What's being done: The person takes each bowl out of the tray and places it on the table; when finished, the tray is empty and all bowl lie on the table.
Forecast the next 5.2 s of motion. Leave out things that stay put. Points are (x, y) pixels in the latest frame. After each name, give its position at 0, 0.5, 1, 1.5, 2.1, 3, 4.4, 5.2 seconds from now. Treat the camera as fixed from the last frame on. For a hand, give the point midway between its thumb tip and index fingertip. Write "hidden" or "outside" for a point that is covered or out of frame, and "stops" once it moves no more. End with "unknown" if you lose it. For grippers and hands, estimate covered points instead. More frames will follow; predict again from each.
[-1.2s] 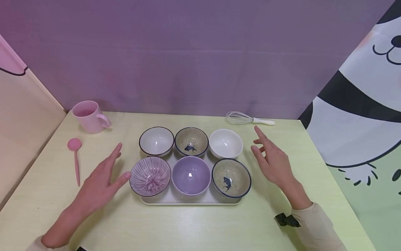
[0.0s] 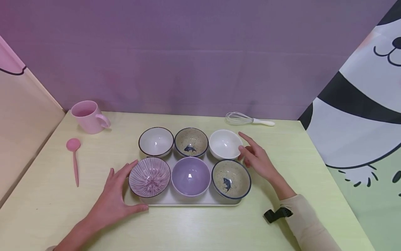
plain white bowl: (226, 145) (226, 145) (226, 145) (225, 145) (230, 142) (256, 143) (298, 141) (305, 143)
right hand: (246, 140) (244, 140) (244, 140) (244, 140) (249, 139) (274, 139) (317, 143) (324, 146)

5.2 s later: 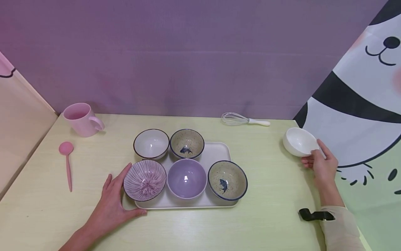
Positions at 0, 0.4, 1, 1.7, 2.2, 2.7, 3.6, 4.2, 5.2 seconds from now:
right hand: (319, 145) (321, 145) (320, 144) (320, 143) (321, 143) (317, 143) (296, 146) (280, 153) (248, 168)

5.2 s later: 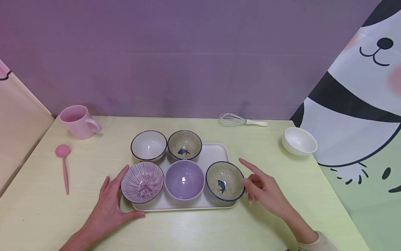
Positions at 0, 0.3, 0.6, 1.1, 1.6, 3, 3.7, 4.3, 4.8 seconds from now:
beige bowl with blue fish: (226, 181) (226, 181) (225, 181) (225, 181) (226, 179) (256, 162) (267, 155) (270, 150) (270, 146)
right hand: (246, 169) (242, 172) (242, 173) (242, 172) (244, 171) (275, 159) (285, 154) (289, 150) (289, 146)

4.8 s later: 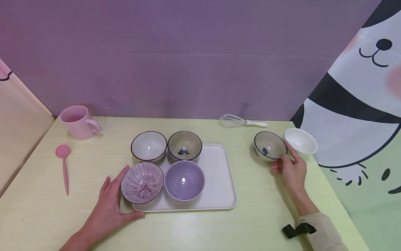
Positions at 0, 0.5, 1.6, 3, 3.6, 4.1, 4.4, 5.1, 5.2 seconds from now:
right hand: (289, 147) (288, 143) (289, 141) (266, 148) (241, 157) (225, 165) (216, 169) (205, 171) (205, 172)

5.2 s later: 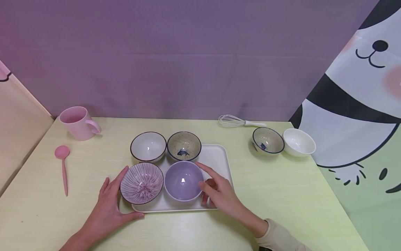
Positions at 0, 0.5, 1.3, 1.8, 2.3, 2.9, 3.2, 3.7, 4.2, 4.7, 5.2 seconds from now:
plain purple bowl: (184, 181) (184, 182) (199, 178) (214, 174) (227, 168) (242, 162) (244, 158) (243, 154) (243, 151) (242, 149) (241, 148)
right hand: (205, 172) (207, 173) (221, 171) (235, 168) (248, 164) (261, 159) (263, 156) (263, 153) (261, 150) (260, 148) (259, 147)

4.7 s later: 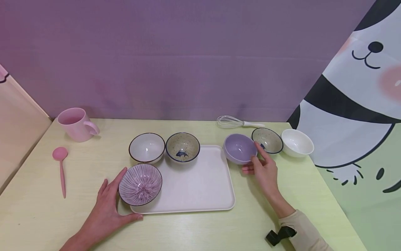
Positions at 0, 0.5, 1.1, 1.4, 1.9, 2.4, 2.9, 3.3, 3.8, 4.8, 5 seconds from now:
beige bowl with blue fish: (182, 148) (182, 148) (182, 148) (182, 148) (182, 148) (182, 148) (182, 148) (182, 148) (183, 148) (193, 150) (196, 151)
right hand: (259, 148) (258, 147) (257, 147) (256, 146) (254, 146) (231, 148) (209, 145) (205, 143) (203, 145) (214, 146) (218, 147)

